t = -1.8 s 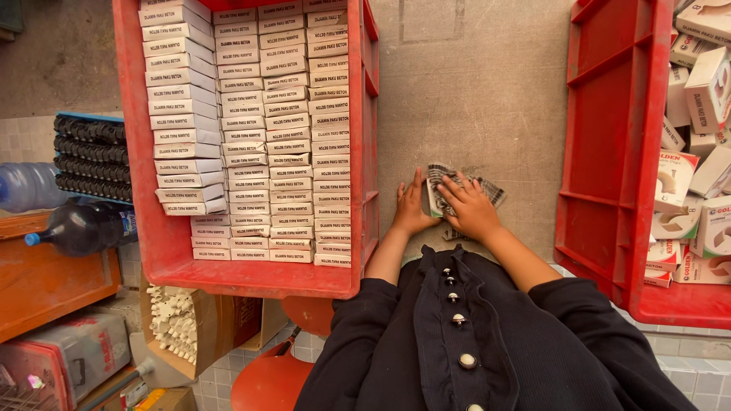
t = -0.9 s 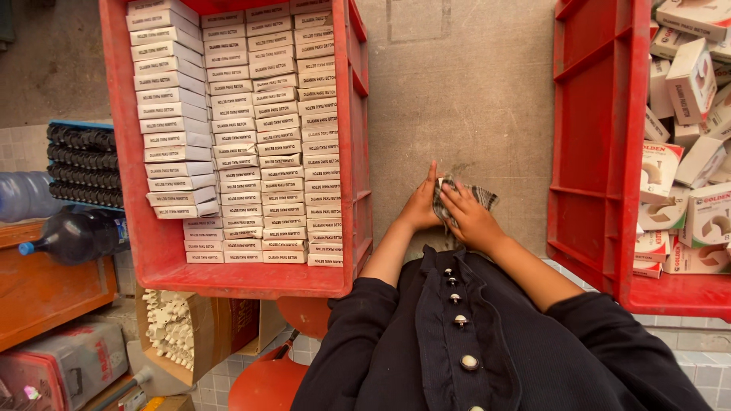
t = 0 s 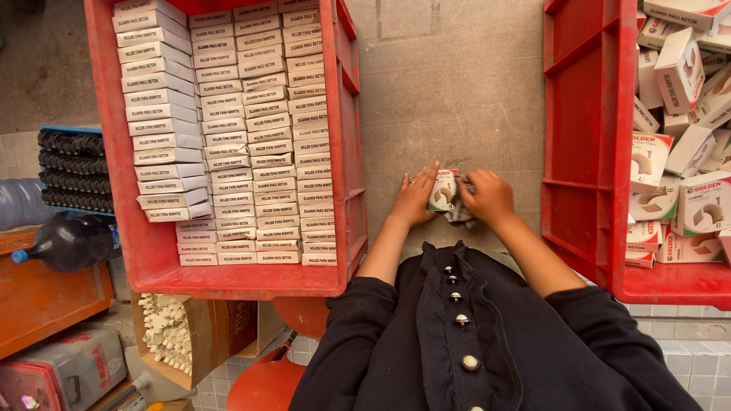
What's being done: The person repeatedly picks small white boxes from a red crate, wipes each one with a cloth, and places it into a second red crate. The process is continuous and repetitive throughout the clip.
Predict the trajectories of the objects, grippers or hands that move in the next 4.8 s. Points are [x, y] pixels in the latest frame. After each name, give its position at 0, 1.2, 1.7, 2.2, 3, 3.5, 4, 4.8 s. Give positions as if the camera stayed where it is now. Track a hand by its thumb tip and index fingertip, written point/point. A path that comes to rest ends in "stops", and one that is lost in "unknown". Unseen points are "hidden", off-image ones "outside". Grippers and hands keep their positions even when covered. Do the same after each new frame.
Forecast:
checkered cloth: [463, 203] [471, 195] [463, 197] [474, 186] [468, 189] [472, 184] [470, 185] [484, 179]
left hand: [435, 217]/[438, 162] [433, 214]/[425, 161] [441, 218]/[434, 158] [451, 215]/[445, 157] [454, 220]/[464, 158] [438, 214]/[433, 161] [437, 217]/[430, 163] [456, 203]/[408, 171]
right hand: [458, 181]/[463, 177] [433, 221]/[421, 201] [461, 189]/[455, 175] [456, 203]/[443, 192] [473, 175]/[464, 165] [435, 205]/[433, 183] [440, 199]/[432, 179] [465, 192]/[468, 171]

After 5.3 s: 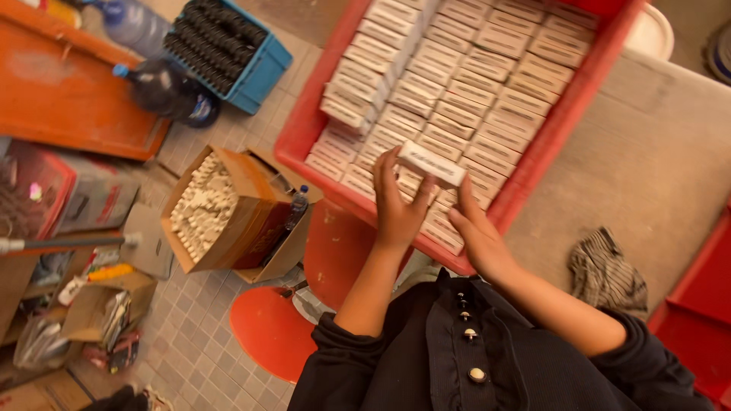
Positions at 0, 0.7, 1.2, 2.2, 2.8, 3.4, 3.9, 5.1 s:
checkered cloth: [605, 274] [605, 274] [605, 274] [605, 274] [605, 274] [605, 274] [605, 274] [625, 275]
small white box: [431, 168] [328, 124] [338, 129] stops
small white box: hidden hidden hidden hidden hidden hidden outside [557, 250]
left hand: [433, 178]/[400, 147] [316, 113]/[309, 119] [313, 111]/[312, 121] [306, 113]/[308, 127] [457, 132]/[442, 117] outside outside [535, 271]/[559, 221]
right hand: [451, 211]/[461, 171] [326, 135]/[353, 130] [346, 140]/[366, 134] [358, 130]/[374, 130] [499, 122]/[476, 125] outside outside [575, 267]/[578, 242]

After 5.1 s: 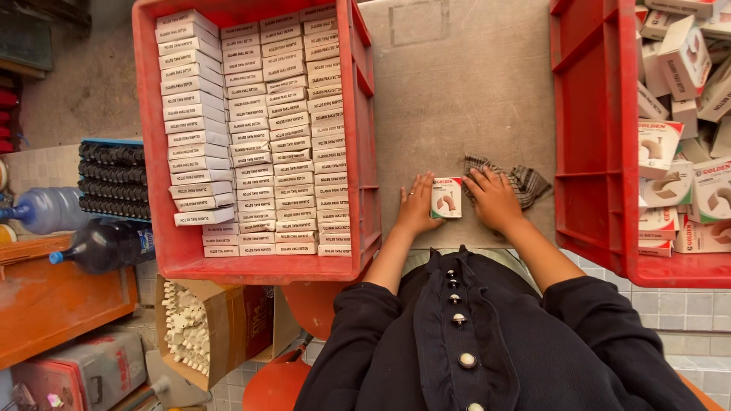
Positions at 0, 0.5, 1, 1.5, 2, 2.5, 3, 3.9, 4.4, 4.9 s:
checkered cloth: [512, 183] [480, 191] [473, 195] [472, 194] [478, 192] [479, 187] [478, 180] [474, 196] stops
left hand: [442, 224]/[433, 173] [438, 221]/[435, 172] [434, 222]/[431, 172] [434, 222]/[432, 172] [438, 222]/[433, 169] [449, 219]/[445, 162] [453, 219]/[442, 158] [434, 218]/[432, 166] stops
right hand: [474, 199]/[463, 178] [445, 219]/[434, 197] [442, 228]/[428, 210] [443, 229]/[427, 212] [455, 215]/[436, 203] [470, 189]/[455, 174] [467, 195]/[442, 183] [453, 223]/[431, 207] [437, 221]/[425, 205] [432, 218]/[423, 202]

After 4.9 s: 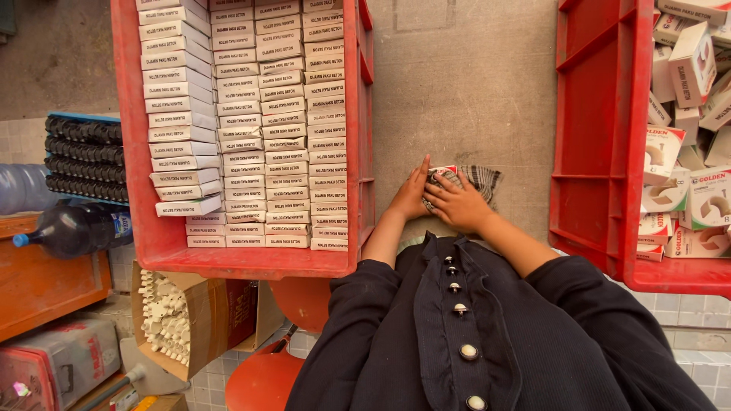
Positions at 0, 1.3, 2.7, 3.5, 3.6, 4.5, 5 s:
checkered cloth: [471, 185] [464, 185] [481, 186] [476, 192] [478, 191] [496, 185] [496, 185]
small white box: [442, 182] [445, 182] [441, 192] [444, 182] [444, 181] [463, 153] [252, 210]
left hand: [436, 213]/[427, 155] [453, 207]/[444, 145] [441, 213]/[439, 155] [441, 207]/[430, 156] [442, 212]/[429, 158] [467, 195]/[420, 149] [236, 227]/[203, 224]
right hand: [429, 210]/[420, 193] [452, 183]/[445, 168] [446, 203]/[436, 189] [443, 214]/[431, 198] [445, 211]/[435, 197] [488, 195]/[498, 153] [246, 244]/[256, 201]

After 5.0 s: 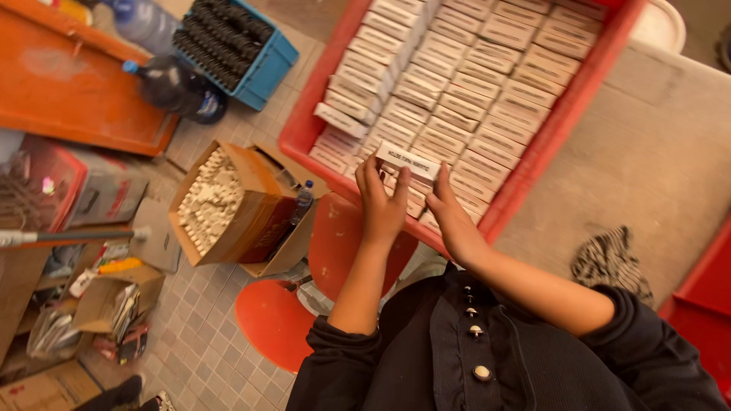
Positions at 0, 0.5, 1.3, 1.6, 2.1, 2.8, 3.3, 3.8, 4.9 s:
small white box: [407, 166] [339, 130] [339, 132] [338, 124] [330, 142] stops
small white box: outside outside outside outside outside outside outside outside [549, 246]
left hand: [409, 173]/[378, 154] [300, 104]/[306, 120] [300, 109]/[306, 124] [298, 92]/[306, 105] [461, 127]/[425, 132] outside outside outside [527, 270]/[567, 224]
right hand: [429, 194]/[444, 162] [342, 124]/[369, 130] [347, 108]/[360, 121] [371, 114]/[363, 130] [545, 141]/[509, 148] outside outside outside [565, 273]/[584, 246]

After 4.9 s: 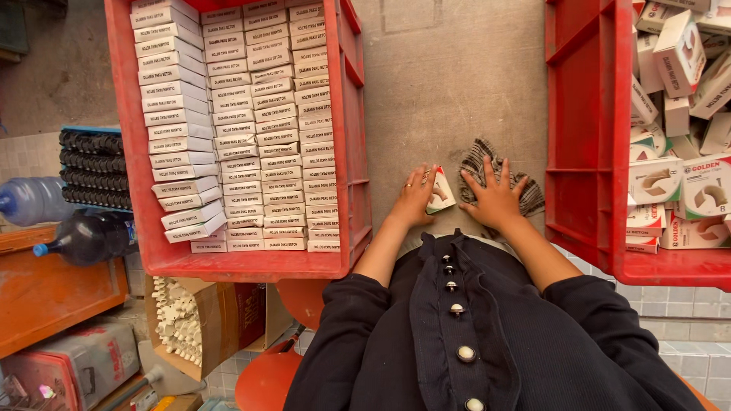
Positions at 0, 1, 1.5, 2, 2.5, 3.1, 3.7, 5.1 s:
checkered cloth: [498, 180] [464, 183] [461, 181] [475, 176] [465, 197] [458, 179] [471, 176] [462, 190]
left hand: [432, 223]/[435, 166] [435, 220]/[418, 165] [434, 220]/[417, 164] [434, 222]/[419, 165] [446, 207]/[441, 152] [439, 207]/[416, 147] [441, 214]/[427, 151] [431, 211]/[417, 156]
right hand: [461, 206]/[462, 174] [437, 203]/[428, 178] [433, 202]/[431, 175] [449, 195]/[438, 175] [454, 169]/[458, 162] [430, 202]/[431, 190] [468, 163]/[462, 144] [428, 223]/[422, 202]

